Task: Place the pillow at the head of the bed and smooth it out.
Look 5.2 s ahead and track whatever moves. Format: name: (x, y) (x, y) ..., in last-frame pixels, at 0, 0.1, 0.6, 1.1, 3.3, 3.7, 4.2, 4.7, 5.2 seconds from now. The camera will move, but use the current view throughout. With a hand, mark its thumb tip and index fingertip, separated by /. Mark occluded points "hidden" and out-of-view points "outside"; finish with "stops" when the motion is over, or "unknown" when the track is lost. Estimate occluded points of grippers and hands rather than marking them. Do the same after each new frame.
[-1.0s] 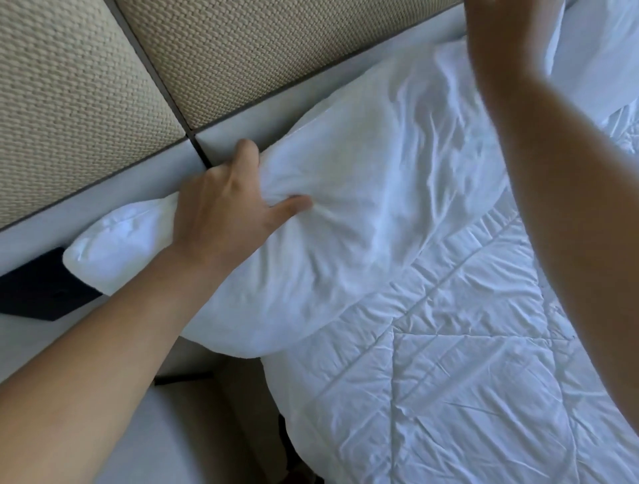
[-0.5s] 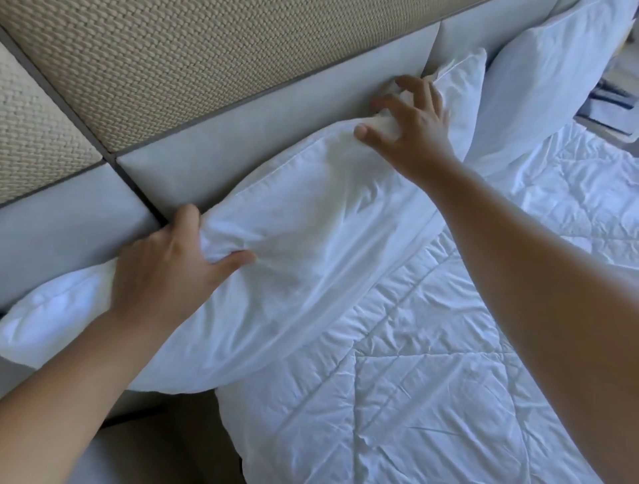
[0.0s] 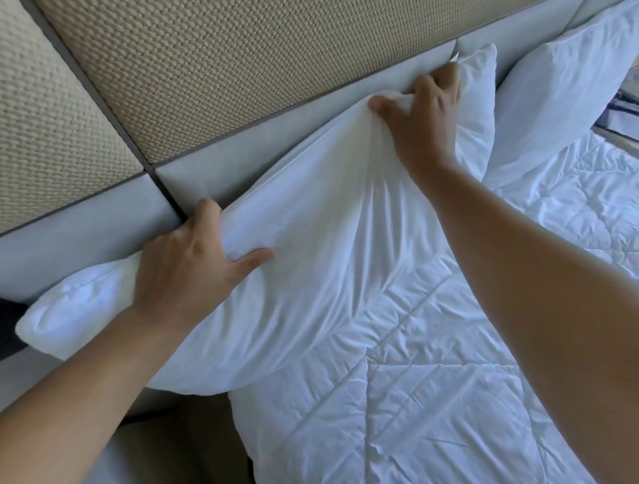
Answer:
white pillow: (315, 239) (317, 238) (327, 250) (315, 235) (301, 217) (289, 244) (305, 238) (321, 232) (323, 236)
left hand: (273, 252)/(212, 233) (273, 249)/(211, 230) (341, 247)/(354, 218) (415, 221)/(435, 192) (413, 216)/(432, 186) (386, 244)/(412, 215) unknown
right hand: (373, 98)/(405, 109) (376, 102)/(407, 112) (422, 192)/(452, 183) (395, 249)/(407, 248) (400, 239)/(407, 237) (371, 276)/(378, 275) unknown

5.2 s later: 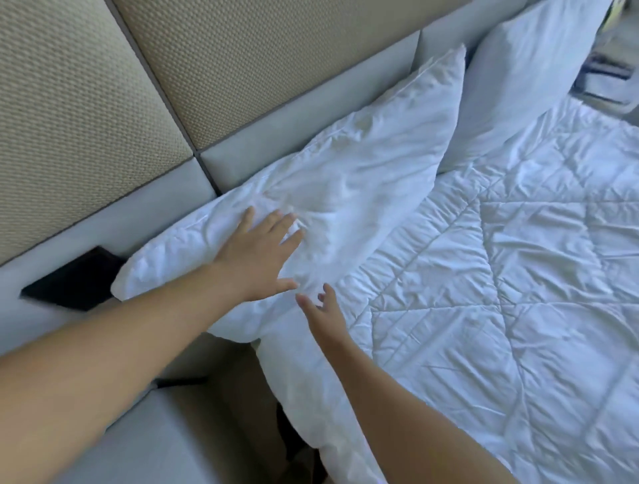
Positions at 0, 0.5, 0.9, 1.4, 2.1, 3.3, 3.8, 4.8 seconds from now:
white pillow: (324, 205) (317, 210) (317, 210) (317, 210) (317, 210) (338, 206) (365, 176) (370, 185)
left hand: (299, 280)/(302, 225) (387, 429)/(349, 348) (407, 481)/(367, 394) (375, 365)/(349, 315) (321, 299)/(296, 258) (371, 148)/(344, 161) (407, 115)/(373, 126) (334, 213)/(297, 184)
right hand: (297, 294)/(319, 281) (436, 423)/(454, 375) (498, 476)/(505, 416) (441, 360)/(456, 326) (400, 274)/(412, 249) (431, 137)/(426, 128) (456, 110)/(455, 111) (398, 171)/(421, 118)

